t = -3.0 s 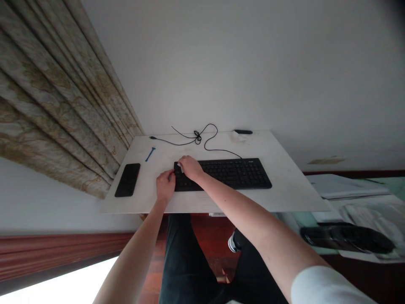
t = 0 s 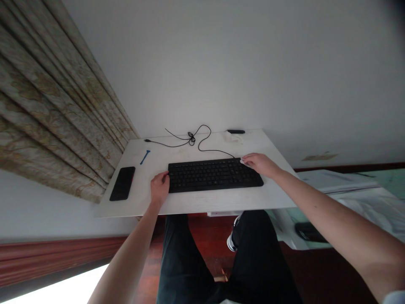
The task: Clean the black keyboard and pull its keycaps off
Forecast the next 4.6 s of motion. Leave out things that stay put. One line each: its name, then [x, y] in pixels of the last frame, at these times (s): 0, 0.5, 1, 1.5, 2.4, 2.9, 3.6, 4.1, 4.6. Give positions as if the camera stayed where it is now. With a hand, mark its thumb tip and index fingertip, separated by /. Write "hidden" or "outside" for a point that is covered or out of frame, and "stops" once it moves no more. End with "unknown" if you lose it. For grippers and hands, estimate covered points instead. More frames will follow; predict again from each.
small white cleaning wipe: [243, 161] [241, 161] [235, 161] [219, 164] [168, 174] [177, 170] [193, 168] [209, 167] [227, 166]
right hand: [246, 162]/[241, 165] [242, 162]/[238, 166] [236, 162]/[232, 166] [219, 163]/[214, 166] [167, 171]/[164, 173] [179, 173]/[178, 178] [195, 172]/[195, 177] [212, 170]/[209, 176] [230, 168]/[227, 174]

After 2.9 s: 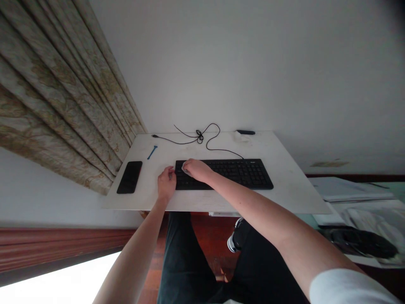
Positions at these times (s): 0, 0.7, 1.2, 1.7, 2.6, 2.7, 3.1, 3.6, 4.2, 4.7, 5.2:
small white cleaning wipe: [184, 167] [202, 167] [218, 166] [236, 166] [265, 168] [265, 168] [264, 169] [246, 173] [224, 171] [199, 170] [183, 168]
right hand: [187, 171]/[185, 175] [203, 171]/[202, 176] [220, 170]/[217, 175] [239, 169]/[235, 175] [268, 169]/[260, 172] [269, 169]/[261, 172] [267, 169]/[259, 172] [245, 170]/[239, 171] [224, 173]/[217, 169] [198, 172]/[190, 169] [189, 171]/[179, 168]

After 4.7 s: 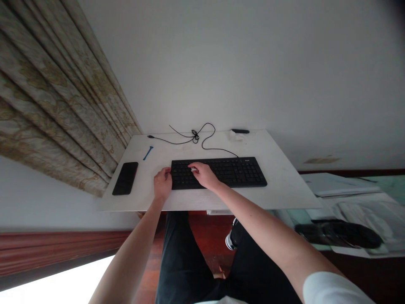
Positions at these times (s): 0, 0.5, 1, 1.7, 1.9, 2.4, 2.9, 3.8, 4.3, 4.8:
small white cleaning wipe: [194, 170] [179, 168] [173, 172] [179, 169] [175, 177] [200, 178] [184, 183] [232, 178] [232, 181] [248, 181]
right hand: [194, 171]/[185, 168] [184, 171]/[174, 168] [175, 175]/[170, 177] [183, 170]/[178, 171] [178, 182]/[174, 185] [203, 183]/[197, 188] [186, 190]/[181, 193] [234, 185]/[226, 184] [235, 188]/[227, 189] [250, 186]/[243, 186]

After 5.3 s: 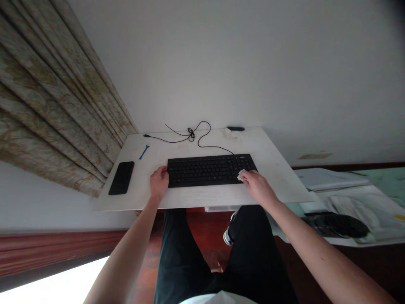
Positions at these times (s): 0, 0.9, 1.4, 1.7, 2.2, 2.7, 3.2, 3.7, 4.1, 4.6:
small white cleaning wipe: [241, 175] [239, 173] [236, 172] [233, 171] [230, 171] [223, 162] [167, 167] [190, 168] [172, 169] [187, 163]
right hand: [245, 179]/[240, 182] [241, 172]/[239, 174] [241, 171]/[238, 173] [237, 171]/[234, 172] [232, 171]/[230, 172] [224, 161]/[219, 160] [169, 169]/[168, 172] [194, 169]/[192, 174] [175, 169]/[169, 171] [187, 168]/[186, 172]

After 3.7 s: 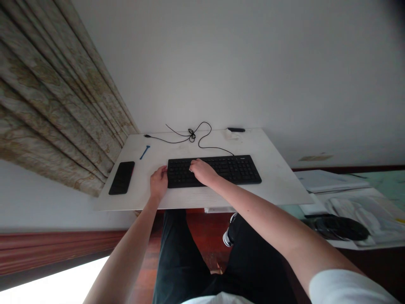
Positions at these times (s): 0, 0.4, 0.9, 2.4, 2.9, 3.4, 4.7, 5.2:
small white cleaning wipe: [190, 169] [172, 170] [187, 163] [207, 165] [233, 165] [228, 163] [235, 160] [236, 164]
right hand: [194, 170]/[192, 175] [176, 169]/[170, 171] [188, 169]/[187, 173] [207, 166]/[203, 169] [235, 166]/[231, 168] [231, 165]/[227, 164] [238, 161]/[234, 161] [240, 165]/[236, 165]

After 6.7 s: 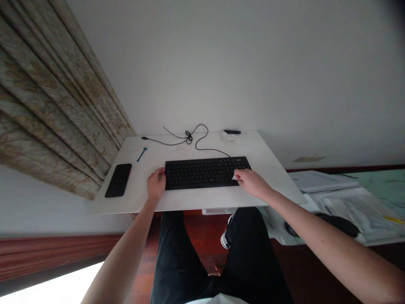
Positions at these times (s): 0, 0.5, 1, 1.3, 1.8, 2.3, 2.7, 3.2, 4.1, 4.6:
small white cleaning wipe: [235, 177] [236, 180] [220, 180] [211, 179] [164, 179] [171, 178] [193, 176] [232, 173] [202, 169] [172, 168]
right hand: [240, 179]/[237, 182] [241, 183]/[238, 185] [222, 185]/[217, 186] [213, 184]/[209, 185] [162, 183]/[163, 188] [174, 181]/[171, 184] [198, 180]/[191, 184] [235, 177]/[229, 180] [205, 173]/[199, 173] [176, 170]/[171, 171]

